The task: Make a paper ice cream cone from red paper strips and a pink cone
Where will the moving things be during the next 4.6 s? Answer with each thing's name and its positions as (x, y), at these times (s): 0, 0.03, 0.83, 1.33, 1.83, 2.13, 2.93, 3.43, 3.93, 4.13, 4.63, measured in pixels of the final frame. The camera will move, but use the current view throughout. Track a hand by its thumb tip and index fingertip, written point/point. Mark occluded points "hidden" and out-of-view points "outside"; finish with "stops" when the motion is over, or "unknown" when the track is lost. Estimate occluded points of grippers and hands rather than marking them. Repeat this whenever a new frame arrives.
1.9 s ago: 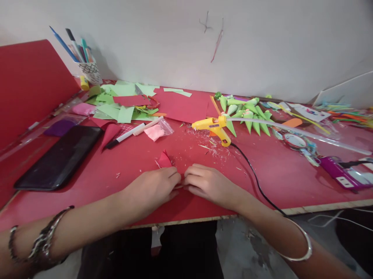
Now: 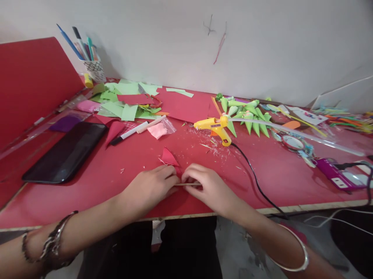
right hand: (186, 186)/(183, 185) (186, 185)/(182, 186) (188, 186)/(183, 184) (190, 181)/(187, 184) (192, 185)/(181, 177) (195, 187)/(179, 176) (190, 186)/(183, 186) (190, 185)/(184, 182) (192, 186)/(184, 183) (192, 184)/(184, 182) (186, 182)/(185, 185)

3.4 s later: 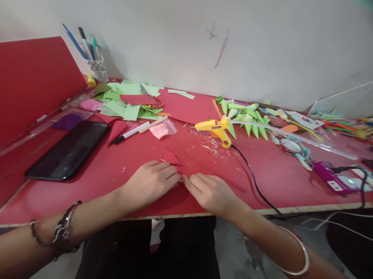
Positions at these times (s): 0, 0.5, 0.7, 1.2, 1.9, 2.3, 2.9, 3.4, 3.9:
right hand: (190, 184)/(185, 181) (193, 185)/(185, 183) (192, 184)/(185, 182) (187, 181)/(185, 185) (186, 181)/(187, 187) (190, 182)/(184, 184) (186, 178)/(184, 182) stops

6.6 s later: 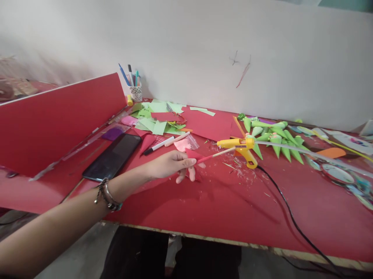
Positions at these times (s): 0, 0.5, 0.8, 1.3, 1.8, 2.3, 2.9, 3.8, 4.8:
thin wooden stick: (212, 156) (207, 148) (206, 148) (202, 165) (199, 171) hidden hidden hidden (206, 149)
stack of red paper petals: (195, 157) (190, 149) (188, 149) (194, 157) (197, 167) (198, 169) (201, 177) (202, 176) (174, 143)
left hand: (197, 161)/(193, 180) (194, 155)/(192, 172) (192, 155)/(191, 174) (197, 165)/(197, 176) (195, 170)/(193, 175) (193, 172)/(186, 180) (197, 178)/(189, 184) (194, 174)/(189, 179) (175, 150)/(171, 144)

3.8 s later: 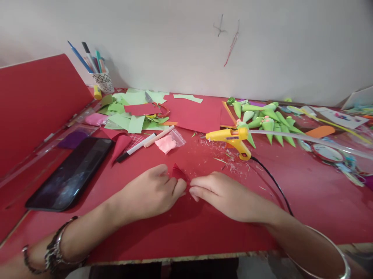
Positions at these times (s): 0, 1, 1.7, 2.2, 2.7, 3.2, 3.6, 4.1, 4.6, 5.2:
thin wooden stick: hidden (192, 149) (178, 180) (171, 188) (164, 188) (179, 153) (177, 161) (177, 161) (164, 173) (178, 162)
curved stack of red paper petals: (178, 174) (178, 174) (178, 174) (180, 179) (181, 176) (191, 165) (193, 165) (193, 165) (187, 169) (191, 165)
stack of red paper petals: (188, 190) (152, 147) (155, 152) stops
left hand: (179, 185)/(175, 189) (155, 154)/(151, 147) (169, 171)/(178, 164) (170, 177)/(178, 178) (173, 170)/(174, 175) (183, 177)/(176, 182) (181, 172)/(182, 178) (181, 170)/(180, 174) (179, 177)/(178, 181) (177, 174)/(181, 181)
right hand: (192, 188)/(200, 203) (207, 163)/(213, 168) (190, 182)/(192, 172) (184, 183)/(188, 181) (192, 174)/(193, 179) (186, 172)/(192, 190) (188, 172)/(191, 188) (188, 174)/(188, 187) (188, 178)/(193, 191) (189, 174)/(190, 189)

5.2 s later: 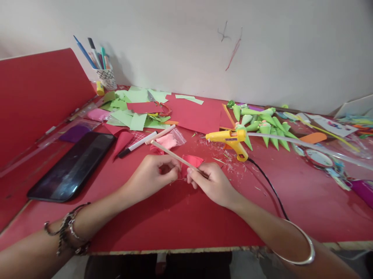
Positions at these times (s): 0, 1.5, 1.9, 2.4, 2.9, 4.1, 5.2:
thin wooden stick: (179, 159) (180, 159) (172, 169) (155, 194) (155, 194) (156, 190) (160, 184)
curved stack of red paper petals: (191, 163) (195, 162) (192, 165) (184, 178) (184, 178) (188, 175) (194, 171)
left hand: (177, 170)/(181, 177) (184, 173)/(183, 177) (185, 176)/(185, 184) (182, 182)/(174, 191) (181, 182)/(174, 191) (187, 175)/(184, 189) (187, 174)/(188, 187)
right hand: (188, 171)/(189, 185) (191, 170)/(194, 186) (192, 175)/(194, 189) (188, 184)/(193, 191) (188, 183)/(192, 191) (189, 180)/(192, 188) (192, 179)/(191, 185)

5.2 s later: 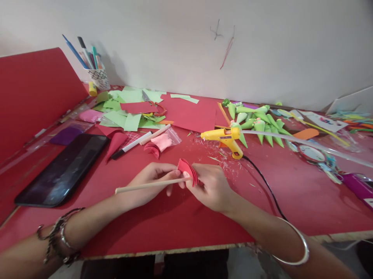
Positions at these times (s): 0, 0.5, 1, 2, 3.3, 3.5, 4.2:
thin wooden stick: (154, 184) (147, 205) (156, 190) (166, 161) (158, 170) stops
curved stack of red paper petals: (188, 170) (179, 188) (181, 173) (172, 158) (169, 163) stops
left hand: (181, 173)/(182, 187) (175, 179)/(182, 187) (179, 178)/(180, 179) (168, 164)/(172, 169) (177, 170)/(183, 167) (175, 166)/(180, 168) (176, 167)/(183, 169)
right hand: (187, 178)/(185, 185) (179, 186)/(186, 188) (186, 183)/(195, 190) (185, 166)/(186, 172) (182, 173)/(185, 188) (183, 172)/(183, 179) (181, 174)/(181, 186)

